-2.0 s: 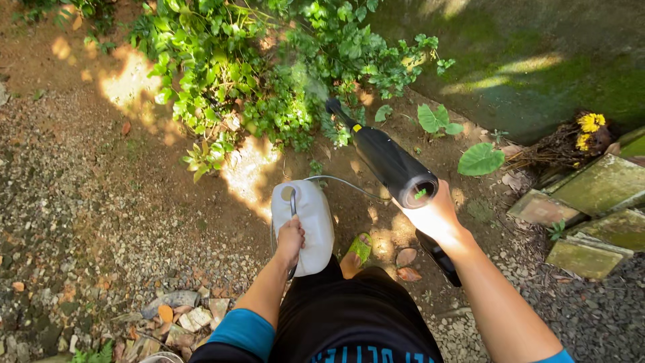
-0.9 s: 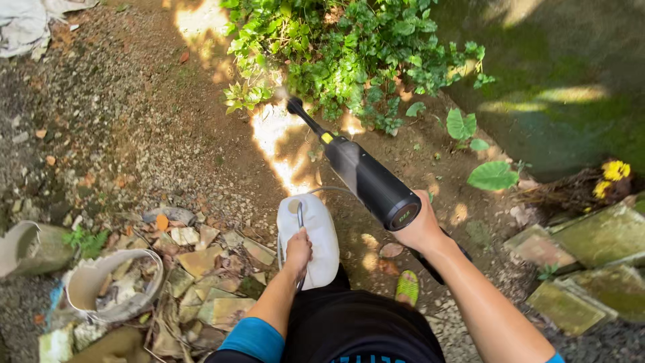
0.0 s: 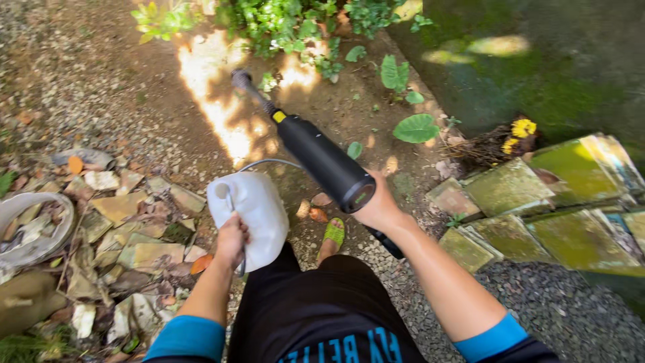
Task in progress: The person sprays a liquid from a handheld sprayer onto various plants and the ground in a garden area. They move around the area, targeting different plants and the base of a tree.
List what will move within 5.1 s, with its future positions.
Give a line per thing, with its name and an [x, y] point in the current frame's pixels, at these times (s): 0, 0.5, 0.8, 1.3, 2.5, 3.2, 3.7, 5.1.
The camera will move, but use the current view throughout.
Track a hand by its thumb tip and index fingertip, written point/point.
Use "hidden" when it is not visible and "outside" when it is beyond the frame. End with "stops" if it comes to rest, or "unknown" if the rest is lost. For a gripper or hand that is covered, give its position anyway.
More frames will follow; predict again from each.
black cordless spray gun: [322, 161] [344, 149] [313, 137] [321, 124] [405, 131] [488, 151] [458, 79] outside
white plastic jug: [249, 219] [257, 212] [251, 204] [240, 184] [292, 163] [364, 155] [345, 131] [309, 65]
left hand: [236, 204]/[244, 217] [243, 198]/[254, 210] [245, 186]/[255, 197] [238, 166]/[248, 179] [295, 145]/[299, 160] [369, 135]/[367, 151] [349, 113]/[351, 128] [303, 45]/[312, 58]
right hand: [336, 198]/[341, 183] [357, 185]/[358, 170] [332, 167]/[335, 159] [321, 159]/[327, 141] [402, 157]/[415, 157] [480, 182]/[490, 173] [455, 115]/[463, 108] outside

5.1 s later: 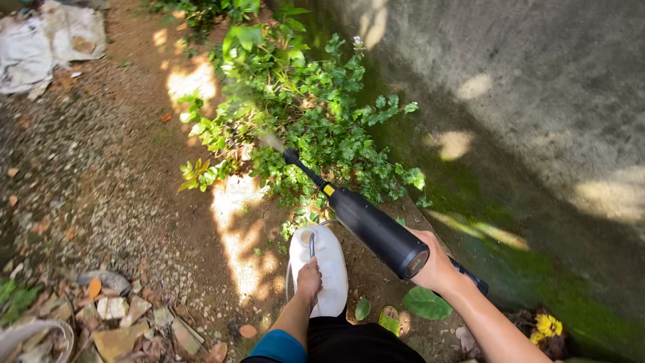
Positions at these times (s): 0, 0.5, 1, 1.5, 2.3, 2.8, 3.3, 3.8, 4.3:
black cordless spray gun: [376, 231] [391, 251] [464, 260] [533, 313] [537, 285] [528, 305] [465, 287] [432, 261] [354, 253]
white plastic jug: [319, 270] [321, 296] [345, 296] [393, 299] [392, 300] [391, 303] [389, 310] [357, 306] [299, 322]
left hand: [315, 251]/[322, 263] [315, 277]/[325, 288] [343, 276]/[349, 290] [396, 279]/[398, 294] [393, 280]/[396, 295] [390, 282]/[392, 297] [385, 284]/[388, 301] [350, 287]/[355, 302] [292, 305]/[303, 315]
right hand: [394, 259]/[389, 235] [411, 278]/[403, 258] [467, 293]/[474, 282] [529, 347]/[532, 340] [529, 318]/[533, 300] [523, 334]/[527, 311] [486, 330]/[489, 318] [449, 296]/[452, 286] [367, 279]/[367, 262]

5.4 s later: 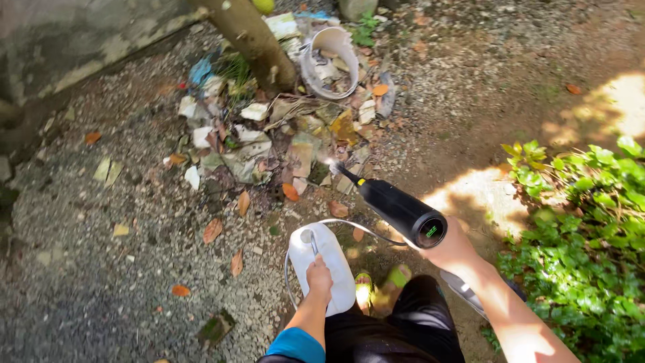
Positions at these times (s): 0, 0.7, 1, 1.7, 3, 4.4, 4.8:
black cordless spray gun: [401, 212] [365, 140] [361, 125] [363, 117] [301, 129] [443, 86] [445, 68]
white plastic jug: [321, 268] [307, 228] [292, 203] [297, 176] [260, 177] [364, 142] [379, 132]
left hand: [318, 250]/[326, 260] [297, 212]/[306, 221] [288, 190]/[293, 197] [295, 165]/[298, 169] [263, 158]/[265, 167] [356, 127]/[360, 134] [373, 121]/[376, 126]
right hand: [409, 239]/[416, 226] [372, 166]/[379, 162] [365, 150]/[371, 142] [369, 144]/[383, 138] [309, 144]/[317, 142] [459, 112]/[469, 100] [472, 94]/[476, 78]

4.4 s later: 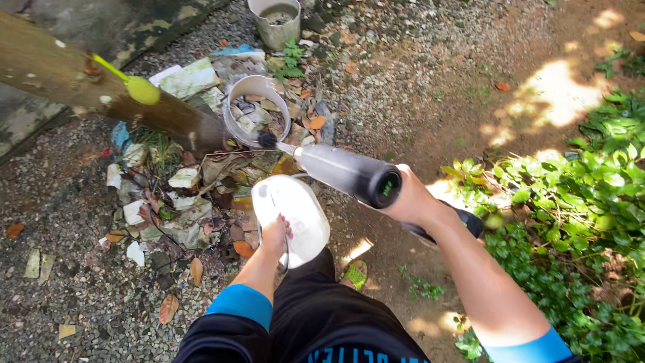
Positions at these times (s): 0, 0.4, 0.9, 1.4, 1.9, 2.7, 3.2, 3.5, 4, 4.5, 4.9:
black cordless spray gun: [348, 174] [347, 152] [333, 98] [327, 89] [349, 27] [353, 0] [313, 5] outside outside outside outside
white plastic jug: [291, 219] [307, 203] [294, 182] [302, 174] [336, 143] [348, 114] [325, 106] [325, 103] [325, 69] [325, 29] [332, 16]
left hand: [280, 204]/[286, 211] [298, 192]/[303, 197] [280, 170]/[291, 176] [289, 164]/[301, 168] [315, 138]/[326, 143] [336, 119]/[348, 120] [314, 107]/[326, 105] [313, 105]/[325, 102] [313, 75]/[324, 70] [315, 36]/[325, 32] [317, 26]/[327, 18]
right hand: [368, 203]/[376, 186] [379, 177]/[379, 161] [359, 111]/[353, 99] [355, 94]/[353, 85] [377, 34]/[374, 26] [383, 1]/outside outside outside outside outside outside

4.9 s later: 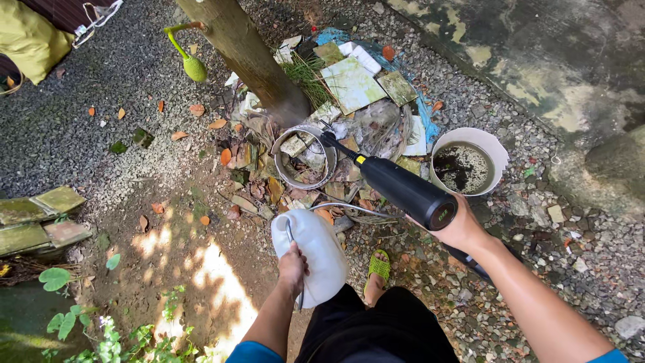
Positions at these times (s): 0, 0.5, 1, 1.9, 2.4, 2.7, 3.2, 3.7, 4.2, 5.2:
black cordless spray gun: [405, 193] [432, 215] [485, 213] [558, 106] [496, 75] [480, 44] [457, 2] outside outside outside
white plastic jug: [309, 256] [353, 299] [397, 305] [454, 226] [432, 180] [416, 170] [407, 131] [433, 93] [450, 67] outside
left hand: [294, 238]/[302, 250] [335, 276]/[347, 290] [374, 284]/[388, 299] [427, 213]/[443, 224] [411, 167]/[426, 176] [395, 157]/[410, 163] [383, 120]/[399, 124] [409, 88]/[424, 93] [429, 61]/[444, 66] outside
right hand: [414, 220]/[422, 204] [454, 246]/[460, 230] [519, 245]/[519, 223] [584, 138]/[582, 122] [521, 99]/[522, 86] [499, 65]/[501, 51] [482, 12]/[478, 6] outside outside outside

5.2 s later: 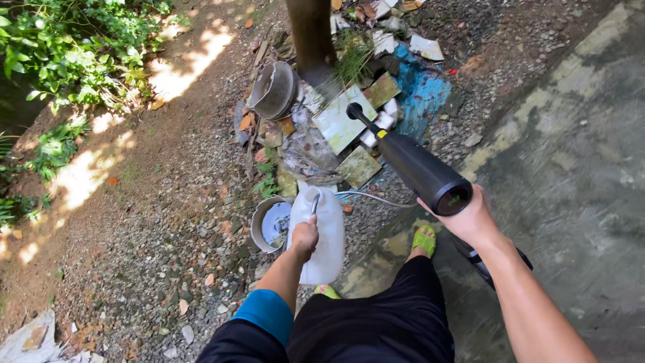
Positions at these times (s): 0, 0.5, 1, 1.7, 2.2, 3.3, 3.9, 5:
black cordless spray gun: [422, 172] [483, 126] [515, 80] [519, 6] outside outside outside outside
white plastic jug: [316, 234] [392, 196] [431, 169] [444, 131] [475, 126] [487, 109] [472, 120] [442, 121]
left hand: [315, 211]/[319, 230] [380, 174]/[385, 188] [426, 154]/[429, 165] [440, 110]/[446, 128] [464, 114]/[476, 122] [469, 96]/[484, 108] [456, 103]/[470, 117] [429, 101]/[446, 114]
right hand: [422, 205]/[432, 192] [511, 153]/[516, 139] [534, 107]/[540, 99] [544, 22]/[544, 13] outside outside [601, 8]/outside outside

